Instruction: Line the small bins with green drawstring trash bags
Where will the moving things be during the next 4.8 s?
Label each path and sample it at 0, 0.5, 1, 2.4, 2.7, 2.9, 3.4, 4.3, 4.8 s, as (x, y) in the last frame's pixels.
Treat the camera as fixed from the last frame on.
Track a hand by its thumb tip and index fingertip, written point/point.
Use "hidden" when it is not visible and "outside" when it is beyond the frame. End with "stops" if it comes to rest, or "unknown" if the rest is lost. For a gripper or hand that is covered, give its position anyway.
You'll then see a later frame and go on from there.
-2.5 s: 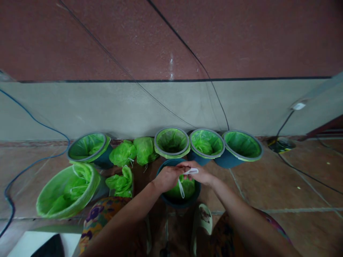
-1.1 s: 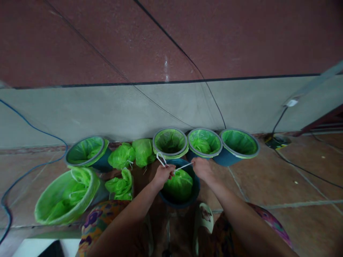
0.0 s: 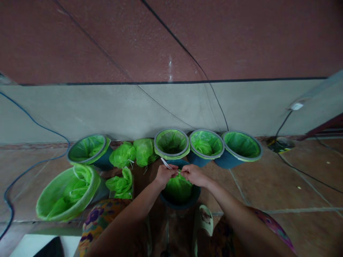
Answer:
filled green bag with white drawstring: (178, 188) (181, 189) (182, 189) (181, 184) (184, 181) (183, 188) (164, 182) (120, 151) (120, 151)
right hand: (182, 174)/(182, 177) (184, 173)/(182, 176) (179, 171)/(180, 175) (183, 177)/(180, 179) (183, 166)/(182, 151) (179, 187)/(177, 156) (150, 162)/(147, 164) unknown

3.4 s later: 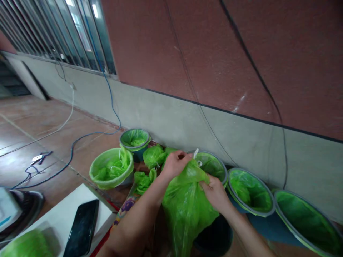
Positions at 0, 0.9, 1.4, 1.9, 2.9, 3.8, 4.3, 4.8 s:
filled green bag with white drawstring: (188, 203) (157, 151) stops
empty green drawstring bag: (145, 180) (145, 180) (150, 178) (157, 176) (239, 218) (229, 238) (220, 239) (237, 213)

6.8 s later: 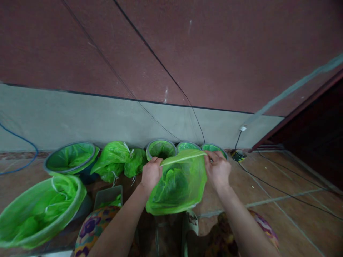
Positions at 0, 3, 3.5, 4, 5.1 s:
empty green drawstring bag: (177, 183) (165, 199) (186, 197) (187, 203) (185, 207)
left hand: (160, 167)/(164, 162) (122, 211)/(117, 198) (139, 191)/(133, 183) (143, 189)/(137, 180) (139, 189)/(129, 172)
right hand: (202, 156)/(200, 153) (193, 181)/(183, 192) (239, 169)/(212, 172) (227, 185)/(221, 175) (233, 191)/(226, 184)

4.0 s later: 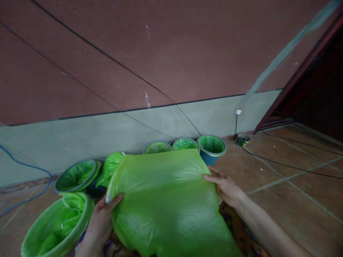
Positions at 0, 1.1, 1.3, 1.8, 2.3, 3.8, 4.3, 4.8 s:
empty green drawstring bag: (167, 201) (167, 205) (172, 196) (170, 188) (170, 190) (174, 197) (165, 193) (159, 190)
left hand: (125, 196)/(123, 189) (120, 197)/(115, 183) (120, 198)/(120, 189) (125, 201)/(124, 185) (123, 196)/(123, 193) (133, 200)/(136, 196) unknown
right hand: (203, 177)/(201, 169) (214, 181)/(210, 175) (222, 178)/(220, 164) (218, 186)/(211, 173) (213, 189)/(208, 187) (210, 177)/(206, 182) unknown

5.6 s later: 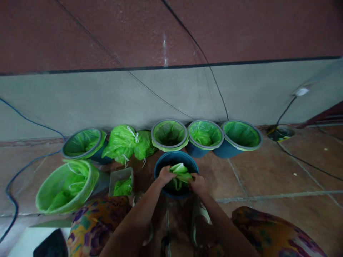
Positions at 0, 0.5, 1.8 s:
empty green drawstring bag: (180, 176) (181, 180) (185, 186)
left hand: (176, 177)/(175, 172) (162, 166)/(166, 165) (159, 168)/(162, 165)

